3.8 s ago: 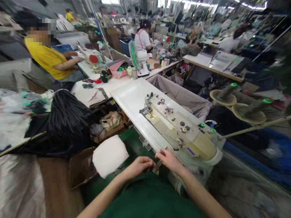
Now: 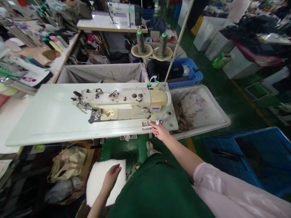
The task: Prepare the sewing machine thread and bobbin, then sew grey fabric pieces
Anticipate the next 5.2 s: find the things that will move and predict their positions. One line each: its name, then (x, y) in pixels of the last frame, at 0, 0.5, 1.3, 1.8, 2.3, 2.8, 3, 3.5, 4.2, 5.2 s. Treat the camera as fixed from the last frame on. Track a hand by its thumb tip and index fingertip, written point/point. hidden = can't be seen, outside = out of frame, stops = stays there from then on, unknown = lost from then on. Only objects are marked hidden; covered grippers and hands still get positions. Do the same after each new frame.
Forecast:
small metal bobbin: (157, 122) (138, 138) (137, 142) (138, 142) (139, 149) (132, 154) (135, 154) (131, 159) (132, 160) (150, 125)
left hand: (120, 167)/(121, 165) (138, 141)/(138, 136) (139, 145)/(136, 141) (139, 144)/(136, 142) (139, 148)/(139, 145) (134, 153)/(135, 151) (136, 152)/(136, 150) (131, 157)/(130, 158) (131, 158)/(131, 159) (128, 163)/(131, 163)
right hand: (149, 123)/(149, 123) (143, 140)/(140, 139) (141, 143)/(138, 143) (141, 141)/(140, 142) (142, 150)/(131, 147) (143, 139)/(142, 141) (144, 146)/(136, 139) (137, 156)/(137, 159) (134, 165)/(131, 162) (150, 125)/(150, 127)

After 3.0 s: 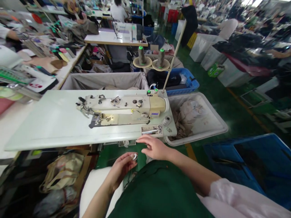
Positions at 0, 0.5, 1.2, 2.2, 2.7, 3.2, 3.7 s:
small metal bobbin: (135, 157) (130, 162) (131, 164) (149, 130) hidden hidden hidden
left hand: (135, 155)/(136, 154) (130, 160)/(129, 162) (131, 162)/(131, 163) (127, 167)/(130, 167) (121, 180)/(124, 178) (110, 199)/(115, 194) unknown
right hand: (143, 150)/(136, 143) (136, 160)/(136, 163) (134, 168)/(130, 165) (149, 129)/(149, 132) (151, 130)/(152, 130) (141, 147)/(141, 151) (134, 167)/(136, 171)

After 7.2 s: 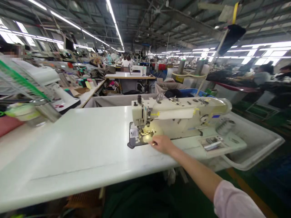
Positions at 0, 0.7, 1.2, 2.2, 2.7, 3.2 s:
right hand: (151, 143)/(154, 146) (143, 135)/(143, 134) (142, 132)/(143, 134) (140, 133)/(140, 129) (139, 134)/(138, 133) (147, 136)/(149, 139)

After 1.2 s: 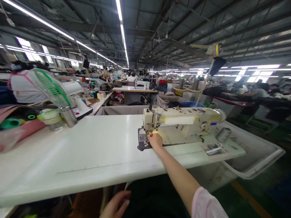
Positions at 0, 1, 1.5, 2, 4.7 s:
left hand: (131, 195)/(133, 189) (150, 118)/(152, 117) (148, 133)/(150, 134) (149, 122)/(152, 125) (153, 138)/(157, 139)
right hand: (150, 135)/(151, 137) (149, 136)/(148, 132) (148, 136)/(147, 136) (157, 136)/(158, 139) unknown

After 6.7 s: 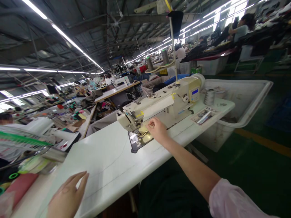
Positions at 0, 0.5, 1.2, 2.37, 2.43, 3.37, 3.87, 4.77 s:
small dark thread snips: hidden hidden (145, 121) (150, 121) (150, 121) (150, 126) (150, 129) (149, 120)
grey sewing thread: (116, 155) (123, 151) (120, 150) (141, 128) (141, 128) (142, 128) (143, 129) (143, 126)
left hand: (92, 175)/(93, 172) (114, 162)/(114, 166) (102, 178)/(102, 184) (143, 129)/(142, 128) (143, 128)/(142, 128) (144, 127)/(142, 129) (144, 125)/(143, 126) (147, 124)/(143, 132)
right hand: (147, 126)/(149, 126) (137, 126)/(138, 125) (139, 124)/(141, 125) (142, 125)/(145, 127) (143, 123)/(145, 126) unknown

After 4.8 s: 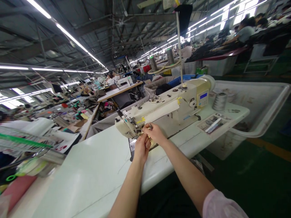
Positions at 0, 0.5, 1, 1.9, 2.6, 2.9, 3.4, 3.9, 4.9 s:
small dark thread snips: (151, 127) (150, 127) (149, 127) hidden hidden (139, 134) (139, 135) (138, 136) hidden
grey sewing thread: (144, 133) (143, 133) (141, 136) (136, 138) (134, 141) (133, 141) (133, 141) (130, 143) (97, 180)
left hand: (148, 132)/(144, 140) (146, 134)/(144, 141) (141, 136)/(143, 140) (136, 138)/(138, 141) (134, 141)/(137, 141) (132, 142)/(136, 143) (132, 140)/(135, 143) (128, 143)/(131, 146) (87, 185)/(94, 185)
right hand: (144, 129)/(144, 130) (142, 129)/(143, 131) (142, 130)/(143, 132) (141, 134)/(140, 131) (139, 136)/(139, 132) (139, 137)/(138, 134) (138, 137)/(137, 135) (138, 138)/(137, 136) (106, 175)/(104, 175)

